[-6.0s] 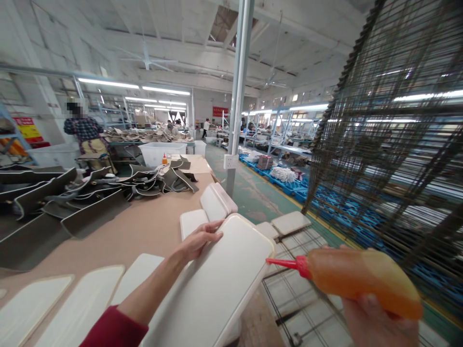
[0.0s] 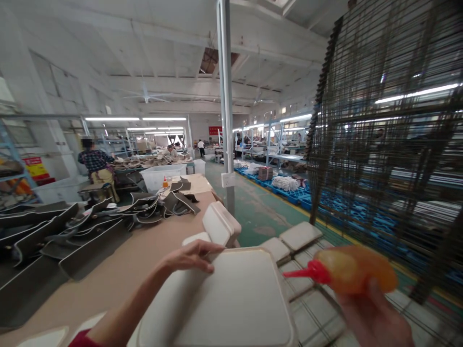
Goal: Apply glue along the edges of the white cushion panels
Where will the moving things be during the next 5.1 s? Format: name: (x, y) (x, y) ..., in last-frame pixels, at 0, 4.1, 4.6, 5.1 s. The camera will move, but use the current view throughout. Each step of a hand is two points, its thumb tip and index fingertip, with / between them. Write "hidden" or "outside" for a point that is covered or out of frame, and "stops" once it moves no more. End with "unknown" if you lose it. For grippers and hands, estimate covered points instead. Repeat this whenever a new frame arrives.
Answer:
white cushion panel: (217, 301) (217, 296) (215, 303) (216, 311)
amber glue bottle with red nozzle: (351, 270) (336, 291) (325, 292) (320, 296)
left hand: (215, 274)/(230, 255) (207, 267)/(215, 244) (205, 269)/(214, 247) (209, 267)/(217, 250)
right hand: (366, 276)/(351, 260) (337, 295)/(339, 274) (323, 299)/(327, 273) (321, 304)/(322, 274)

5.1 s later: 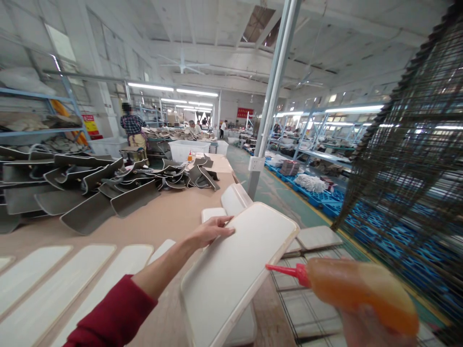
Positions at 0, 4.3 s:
white cushion panel: (237, 268) (266, 245)
left hand: (236, 232)/(243, 221) (260, 226)/(258, 204)

